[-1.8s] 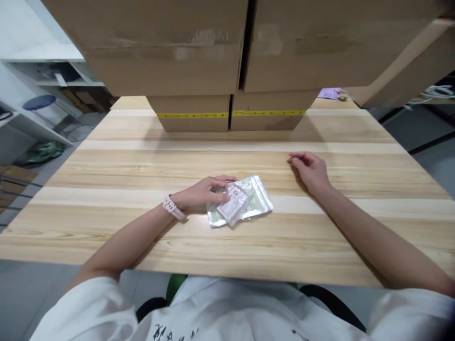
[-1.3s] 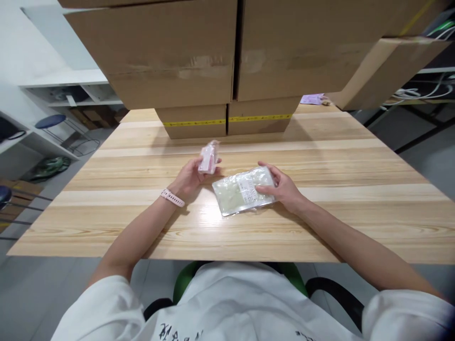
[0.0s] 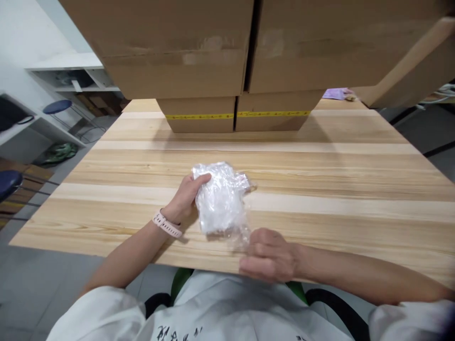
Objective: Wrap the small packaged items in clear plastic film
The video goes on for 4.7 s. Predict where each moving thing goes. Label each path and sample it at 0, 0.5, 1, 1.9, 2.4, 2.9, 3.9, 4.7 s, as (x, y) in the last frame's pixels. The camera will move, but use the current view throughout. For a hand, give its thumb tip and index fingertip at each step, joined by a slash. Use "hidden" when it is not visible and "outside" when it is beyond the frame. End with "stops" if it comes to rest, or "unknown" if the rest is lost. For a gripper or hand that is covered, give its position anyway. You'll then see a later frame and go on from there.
small red and white card box: (243, 183) (243, 183) (257, 154) (300, 145) stops
silver foil pouch: (220, 199) (192, 173) (205, 188) (224, 203) (224, 195) (224, 194) (218, 182) (229, 166)
large clear plastic film sheet: (226, 210) (217, 174) (241, 191) (243, 193) (256, 175) (255, 177) (231, 185) (215, 184)
small clear plastic film sheet: (245, 184) (245, 184) (256, 154) (300, 145) stops
left hand: (217, 176)/(215, 180) (184, 154)/(188, 159) (203, 165)/(201, 169) (226, 206)/(221, 164) (217, 197)/(222, 171) (230, 196)/(230, 176) (105, 145)/(99, 149) (144, 147)/(169, 150)
right hand: (243, 266)/(238, 271) (249, 247)/(236, 253) (254, 159)/(253, 151) (248, 166)/(251, 172) (305, 126)/(310, 127) (233, 191)/(223, 172) (230, 200)/(228, 173) (241, 172)/(241, 173)

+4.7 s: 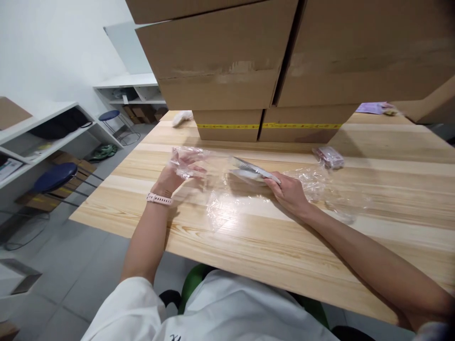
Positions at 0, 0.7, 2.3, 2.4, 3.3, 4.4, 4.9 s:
silver foil pouch: (254, 171) (254, 179) (261, 186) (261, 186) (275, 180) (284, 201) (280, 200)
large clear plastic film sheet: (238, 187) (238, 183) (279, 211) (280, 213) (261, 217) (250, 218) (248, 220)
left hand: (183, 147)/(200, 152) (204, 169)/(200, 156) (259, 242)/(263, 228) (258, 244)/(258, 243) (218, 213)/(214, 223) (270, 225)/(283, 202) (260, 212)/(258, 177)

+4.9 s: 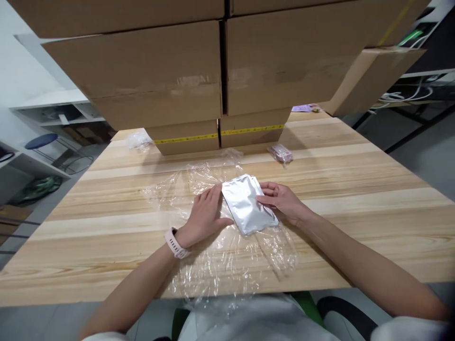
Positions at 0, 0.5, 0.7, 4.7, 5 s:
silver foil pouch: (249, 204) (248, 201) (245, 211) hidden (295, 118)
large clear plastic film sheet: (224, 232) (221, 238) (220, 242) hidden (293, 137)

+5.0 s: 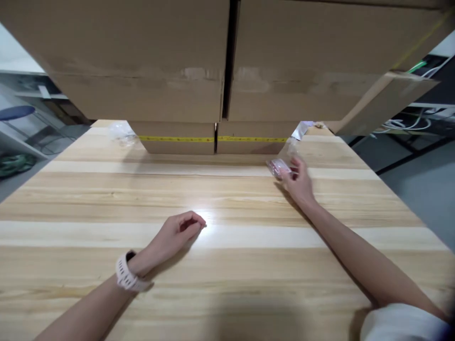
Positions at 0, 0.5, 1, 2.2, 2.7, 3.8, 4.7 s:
small red and white card box: (280, 170) (212, 232) (209, 245) (212, 229) (206, 231) (210, 244) (202, 251)
small clear plastic film sheet: (280, 170) (209, 234) (209, 254) (199, 226) (203, 237) (220, 231) (229, 236)
left hand: (204, 224)/(205, 228) (208, 236)/(195, 198) (207, 236)/(204, 219) (199, 225)/(198, 210) (202, 231)/(205, 213) (207, 240)/(215, 235) (211, 267)/(209, 255)
right hand: (285, 168)/(289, 160) (225, 215)/(219, 209) (213, 232)/(211, 224) (215, 241)/(217, 226) (214, 241)/(216, 233) (244, 199)/(244, 201) (264, 186)/(265, 190)

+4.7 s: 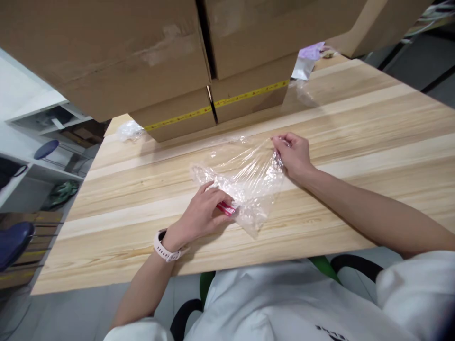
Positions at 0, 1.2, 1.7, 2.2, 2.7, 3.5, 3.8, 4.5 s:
small red and white card box: (226, 207) (232, 198) (232, 198) (232, 198) (231, 201) (258, 165) (274, 154) (253, 151)
small clear plastic film sheet: (244, 182) (255, 174) (235, 184) (232, 187) (224, 191) (238, 177) (238, 155) (240, 145)
left hand: (236, 215)/(232, 207) (229, 163)/(228, 166) (173, 209)/(172, 216) (234, 308)/(243, 244) (185, 249)/(190, 242) (209, 181)/(199, 187) (222, 147)/(212, 143) (219, 165)/(216, 161)
right hand: (270, 138)/(272, 141) (238, 158)/(229, 158) (236, 159)/(226, 156) (238, 159)/(229, 156) (224, 207)/(228, 194) (256, 162)/(252, 154) (276, 152)/(262, 143) (254, 156)/(246, 150)

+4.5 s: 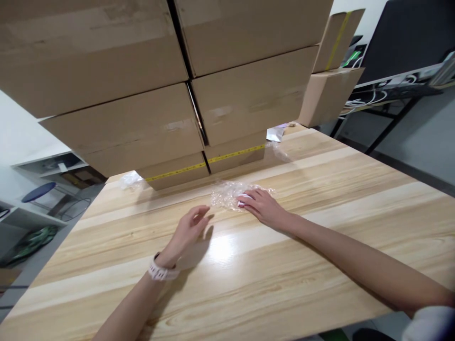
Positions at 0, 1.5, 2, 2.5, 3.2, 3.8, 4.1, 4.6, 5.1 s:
small clear plastic film sheet: (231, 194) (271, 144) stops
film-wrapped white packet: (132, 178) (132, 178) (135, 181) (138, 184) (199, 225) (206, 227) (205, 225) (180, 212) (167, 220)
film-wrapped silvery white packet: hidden hidden hidden hidden (215, 256) (209, 269) (209, 269) (212, 259) (226, 213)
left hand: (212, 216)/(210, 210) (143, 211)/(144, 208) unknown
right hand: (244, 205)/(237, 198) (278, 146)/(278, 141) (224, 205)/(219, 205) (226, 203)/(223, 204) (226, 202)/(223, 203) (225, 283)/(213, 270) (225, 282)/(216, 271) (225, 274)/(216, 261) (230, 208)/(231, 212)

